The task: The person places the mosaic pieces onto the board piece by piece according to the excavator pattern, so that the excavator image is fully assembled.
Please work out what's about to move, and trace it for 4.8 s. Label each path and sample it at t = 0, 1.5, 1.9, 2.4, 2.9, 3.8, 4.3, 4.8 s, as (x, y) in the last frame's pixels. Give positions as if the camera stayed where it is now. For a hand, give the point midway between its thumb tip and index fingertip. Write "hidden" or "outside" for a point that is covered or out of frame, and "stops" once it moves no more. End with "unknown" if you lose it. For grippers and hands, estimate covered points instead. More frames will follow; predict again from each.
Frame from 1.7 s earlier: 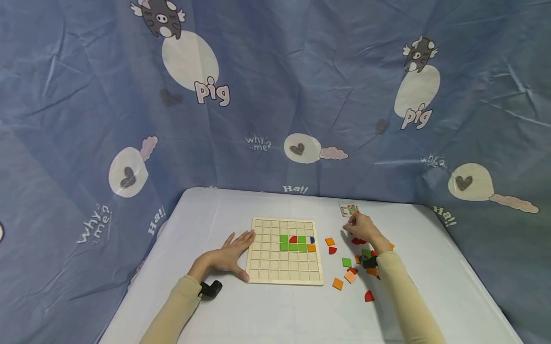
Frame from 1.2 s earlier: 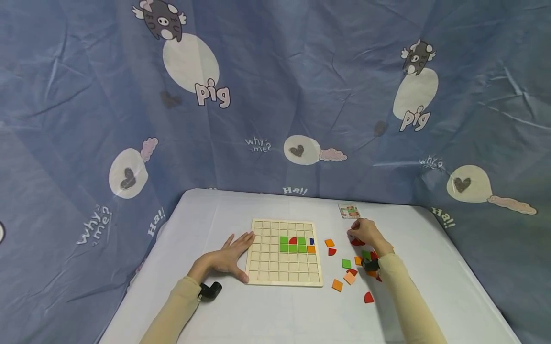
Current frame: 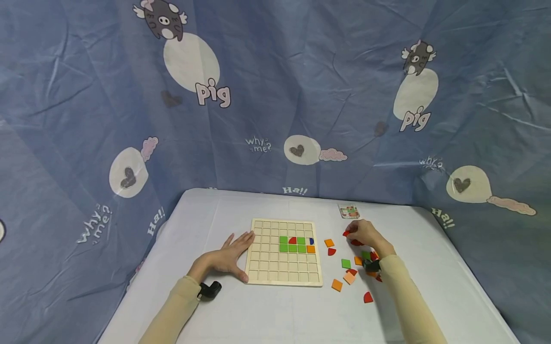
red quarter-circle tile: (346, 233) (282, 257) stops
orange square tile: (329, 243) (329, 243) (329, 243) (329, 243) (329, 243) (330, 243) (329, 243) (316, 247)
right hand: (341, 234) (277, 258) (278, 257) (278, 258) (279, 256) (325, 243) (323, 244) (311, 248)

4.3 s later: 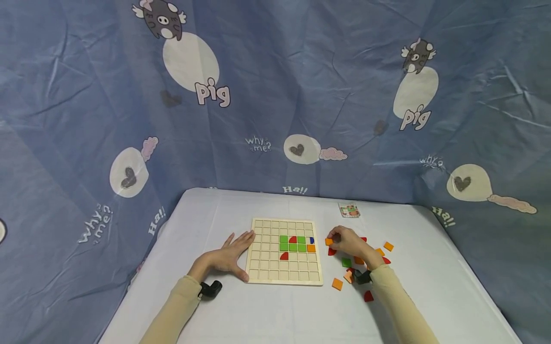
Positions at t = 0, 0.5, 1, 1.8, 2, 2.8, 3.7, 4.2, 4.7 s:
orange square tile: (329, 242) (316, 246) (295, 257) stops
orange square tile: (359, 261) (359, 261) (359, 261) (359, 261) (359, 261) (360, 260) (353, 257) (317, 256) (302, 256)
right hand: (323, 243) (311, 247) (289, 258) (287, 257) (295, 255) (354, 263) (347, 258) (312, 258) (296, 257)

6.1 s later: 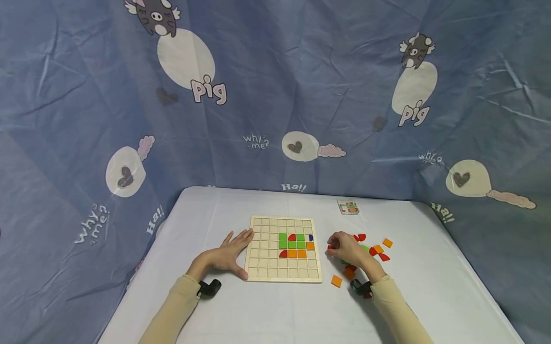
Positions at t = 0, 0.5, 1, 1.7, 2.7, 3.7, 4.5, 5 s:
red quarter-circle tile: (331, 247) (331, 247) (332, 247) (318, 251) (310, 254) stops
red quarter-circle tile: (356, 237) (356, 237) (356, 237) (356, 237) (356, 237) (354, 237) (352, 240) (329, 249)
right hand: (321, 248) (323, 251) (324, 247) (311, 252) (303, 255) (347, 239) (343, 242) (320, 252)

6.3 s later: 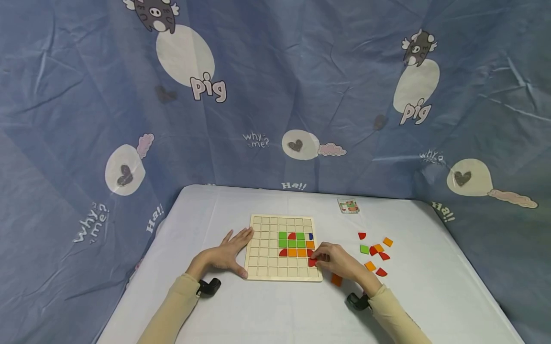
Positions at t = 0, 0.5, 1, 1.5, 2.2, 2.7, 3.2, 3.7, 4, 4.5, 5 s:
orange square tile: (379, 248) (379, 248) (379, 248) (379, 248) (380, 248) (374, 245) (330, 250) (303, 262) stops
right hand: (307, 262) (304, 263) (311, 257) (360, 246) (373, 249) (368, 248) (326, 252) (297, 264) (296, 263) (296, 263) (334, 242)

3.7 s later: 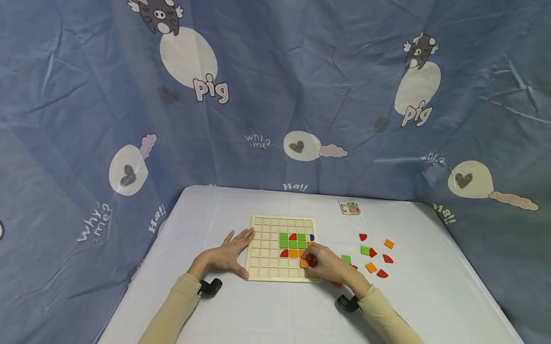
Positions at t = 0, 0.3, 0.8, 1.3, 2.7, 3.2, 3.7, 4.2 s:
orange square tile: (389, 244) (389, 244) (389, 244) (389, 244) (382, 243) (334, 246) (295, 261) (294, 261)
right hand: (298, 265) (298, 263) (297, 263) (335, 243) (375, 245) (328, 247) (290, 262) (288, 262)

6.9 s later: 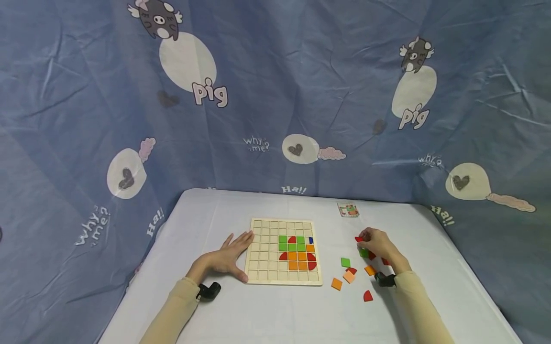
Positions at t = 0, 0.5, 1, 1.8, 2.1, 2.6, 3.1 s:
red quarter-circle tile: (359, 239) (359, 240) (336, 242) (282, 266) stops
right hand: (353, 241) (353, 243) (330, 245) (277, 268) (277, 266) (277, 265) (310, 257)

